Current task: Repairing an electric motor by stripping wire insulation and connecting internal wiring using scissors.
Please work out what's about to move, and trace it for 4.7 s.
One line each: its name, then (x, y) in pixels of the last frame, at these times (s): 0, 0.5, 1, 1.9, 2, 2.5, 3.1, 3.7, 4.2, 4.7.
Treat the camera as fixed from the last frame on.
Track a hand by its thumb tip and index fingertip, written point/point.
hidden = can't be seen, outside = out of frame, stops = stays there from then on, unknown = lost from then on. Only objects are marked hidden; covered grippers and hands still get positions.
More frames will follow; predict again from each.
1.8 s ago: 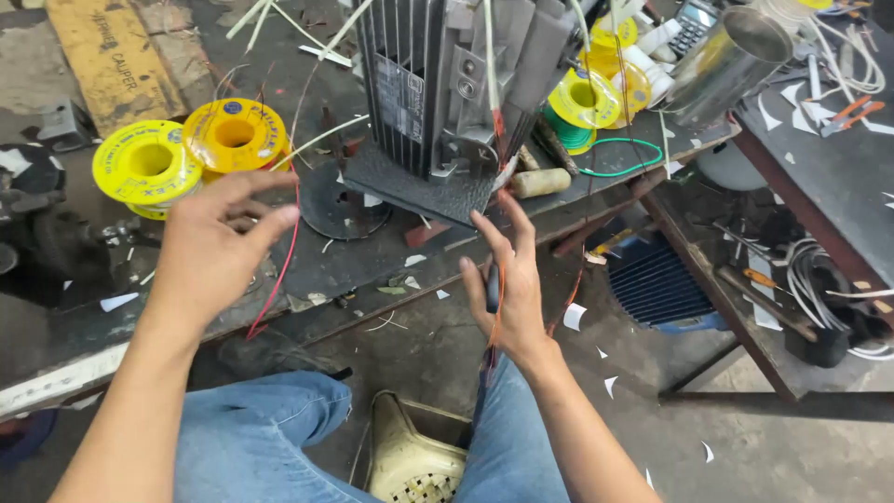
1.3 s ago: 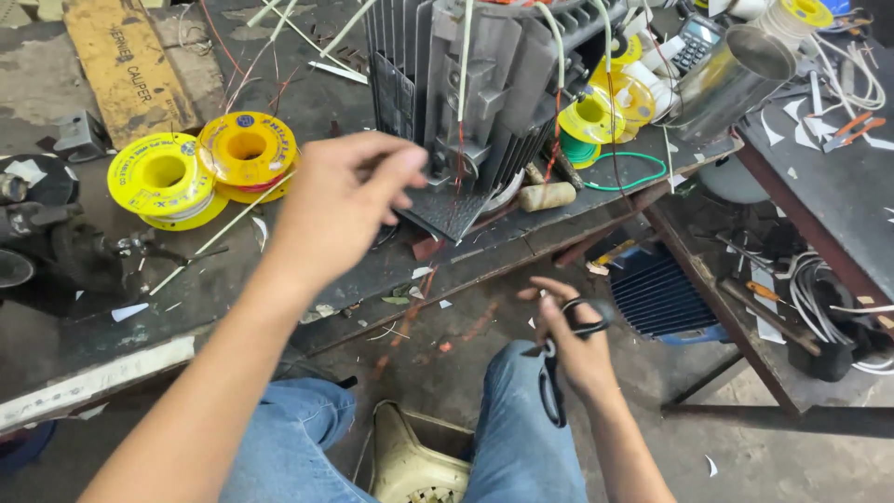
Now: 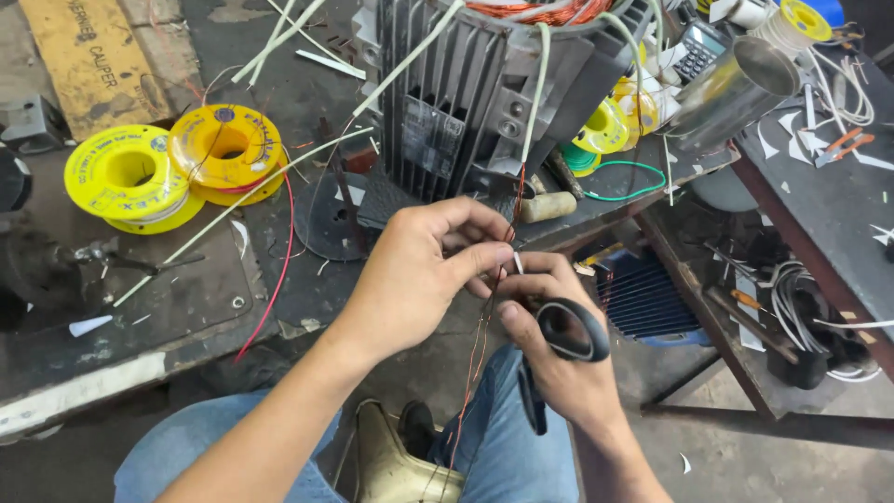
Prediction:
black-handled scissors: (552, 342) (517, 349) (557, 348) (513, 418) (518, 416) (488, 418) (597, 307) (581, 238) (611, 212) (607, 250)
copper lead wire with pale sleeve: (514, 217) (511, 224) (485, 190) (513, 198) (513, 214) (504, 217) (501, 214) (491, 217) (512, 221) (515, 213)
left hand: (513, 252)/(513, 243) (503, 259)/(504, 252) (442, 208)/(448, 203) (507, 174)/(515, 168) (503, 187)/(503, 162) (494, 235)/(506, 220) (492, 238)/(496, 243) (484, 246)/(493, 247) (500, 290)/(507, 271) (520, 296)/(519, 278)
right hand: (504, 305)/(495, 292) (505, 306)/(471, 294) (518, 316)/(511, 331) (463, 399)/(466, 423) (469, 390)/(473, 417) (440, 398)/(448, 425) (540, 246)/(533, 228) (531, 227)/(534, 170) (540, 168)/(545, 171) (540, 249)/(516, 221)

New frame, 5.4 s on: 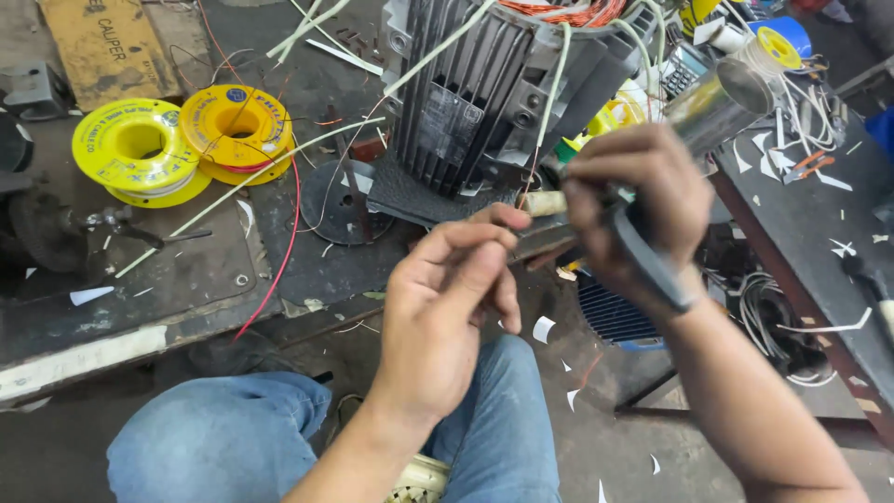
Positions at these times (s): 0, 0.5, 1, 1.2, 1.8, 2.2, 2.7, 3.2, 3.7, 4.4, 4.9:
black-handled scissors: (636, 245) (564, 242) (567, 260) (611, 240) (597, 257) (604, 231) (603, 253) (656, 201) (593, 206) (562, 264) (569, 250)
copper lead wire with pale sleeve: (527, 193) (510, 188) (514, 178) (513, 191) (520, 197) (521, 191) (518, 191) (519, 190) (504, 184) stops
left hand: (498, 252)/(506, 246) (465, 248)/(476, 238) (468, 252)/(479, 243) (485, 262)/(493, 253) (518, 269)/(511, 274) (516, 268)/(515, 278) (520, 260)/(520, 245) (499, 272)/(503, 257) (452, 218)/(480, 186) (483, 243)/(500, 224) (467, 236)/(497, 213)
right hand: (576, 171)/(576, 176) (523, 191)/(536, 180) (526, 220)/(529, 198) (574, 164)/(578, 164) (544, 237)/(533, 213) (543, 221)/(540, 194) (544, 208)/(538, 201) (575, 165)/(576, 158) (545, 172)/(548, 160) (514, 230)/(515, 208) (527, 197)/(533, 196)

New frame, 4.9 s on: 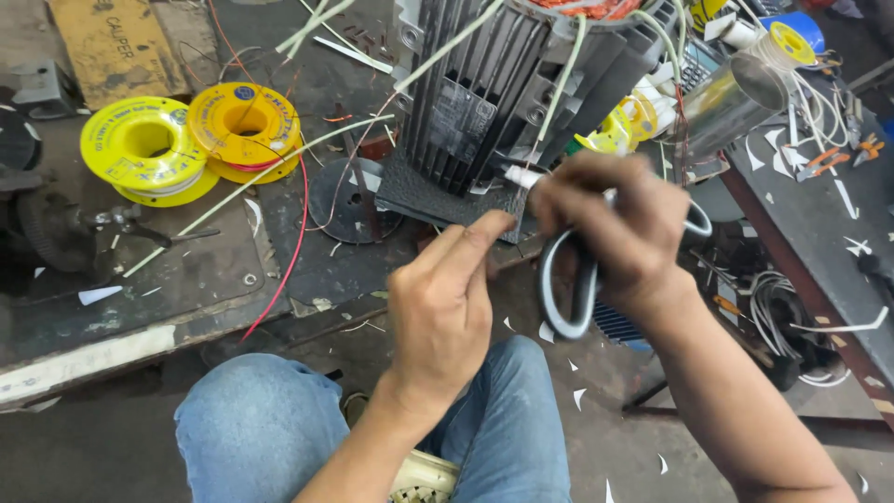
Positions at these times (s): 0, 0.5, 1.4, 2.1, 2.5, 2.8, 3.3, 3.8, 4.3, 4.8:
black-handled scissors: (587, 251) (646, 215) (635, 205) (575, 259) (586, 227) (582, 231) (615, 208) (634, 196) (642, 183) (583, 255)
copper lead wire with pale sleeve: (520, 189) (528, 183) (519, 170) (524, 187) (521, 182) (517, 180) (533, 184) (538, 183) (526, 182) (525, 188)
left hand: (481, 237)/(511, 213) (476, 244)/(510, 219) (482, 214)/(486, 175) (506, 229)/(520, 223) (508, 232)/(524, 218) (506, 236)/(519, 222) (530, 244)/(526, 223) (523, 241)/(527, 216) (511, 219)/(512, 223) (484, 222)/(508, 225)
right hand: (543, 197)/(548, 195) (586, 142)/(598, 144) (552, 196)/(556, 139) (530, 228)/(534, 209) (551, 163)/(561, 153) (546, 171)/(556, 157) (560, 162)/(570, 117) (565, 159)/(568, 134) (562, 164)/(563, 153) (544, 204)/(542, 185)

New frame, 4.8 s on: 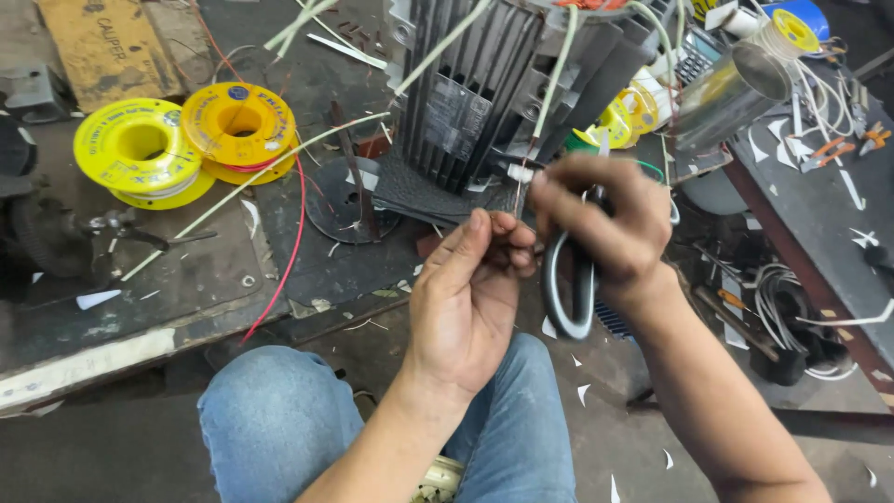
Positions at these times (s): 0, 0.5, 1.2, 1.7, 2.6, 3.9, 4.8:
black-handled scissors: (580, 251) (580, 237) (594, 227) (614, 233) (634, 183) (600, 234) (572, 238)
left hand: (479, 220)/(504, 222) (474, 222)/(494, 223) (498, 234)/(511, 232) (507, 250)/(515, 237) (513, 239)/(509, 246) (480, 215)/(497, 202) (484, 226)/(503, 215)
right hand: (540, 201)/(537, 181) (548, 163)/(552, 162) (541, 173)/(550, 160) (543, 209)/(531, 185) (560, 148)/(569, 111) (538, 173)/(574, 125) (541, 164)/(544, 151)

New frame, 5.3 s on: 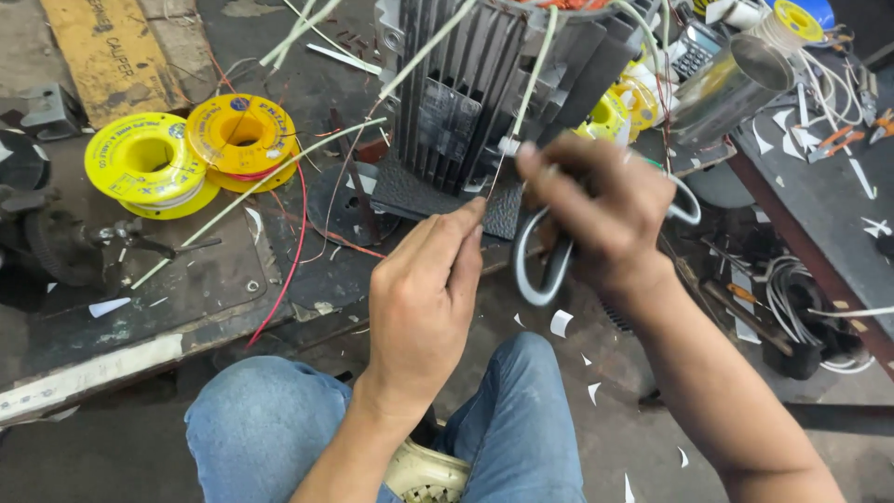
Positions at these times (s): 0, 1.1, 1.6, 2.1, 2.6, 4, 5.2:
black-handled scissors: (562, 235) (677, 249) (557, 242) (550, 232) (601, 208) (646, 256) (562, 376)
copper lead wire with pale sleeve: (496, 175) (507, 182) (505, 180) (498, 183) (503, 168) (484, 170) (527, 197)
left hand: (475, 229)/(487, 205) (452, 226)/(479, 240) (459, 238)/(487, 248) (461, 231)/(479, 252) (434, 215)/(462, 231) (448, 217)/(469, 210) (490, 159)/(494, 157)
right hand: (529, 171)/(527, 151) (602, 201)/(613, 196) (538, 161)/(536, 161) (534, 203)/(535, 153) (537, 163)/(562, 110) (579, 192)/(619, 152) (521, 334)/(505, 317)

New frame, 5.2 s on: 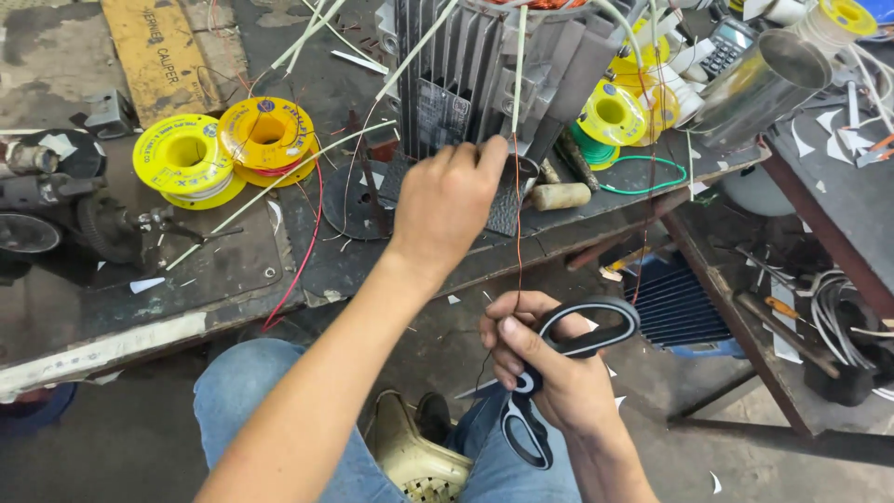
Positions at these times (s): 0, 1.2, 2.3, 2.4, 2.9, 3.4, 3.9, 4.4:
black-handled scissors: (545, 370) (548, 253) (580, 158) (582, 177) (549, 259) (629, 262) (526, 279) (524, 286)
copper lead wire with pale sleeve: (518, 196) (483, 186) (484, 192) (493, 192) (486, 191) (493, 193) (481, 189) (485, 188)
left hand: (486, 159)/(490, 157) (453, 310)/(468, 301) (467, 371)/(495, 365) (480, 364)/(482, 368) (482, 346)/(464, 346) (454, 382)/(481, 371) (423, 356)/(430, 335) (420, 381)/(429, 339)
right hand: (506, 327)/(492, 311) (510, 228)/(505, 204) (514, 141)/(515, 140) (525, 150)/(531, 149) (500, 250)/(500, 224) (561, 179)/(563, 175) (486, 237)/(490, 223) (483, 252)/(480, 233)

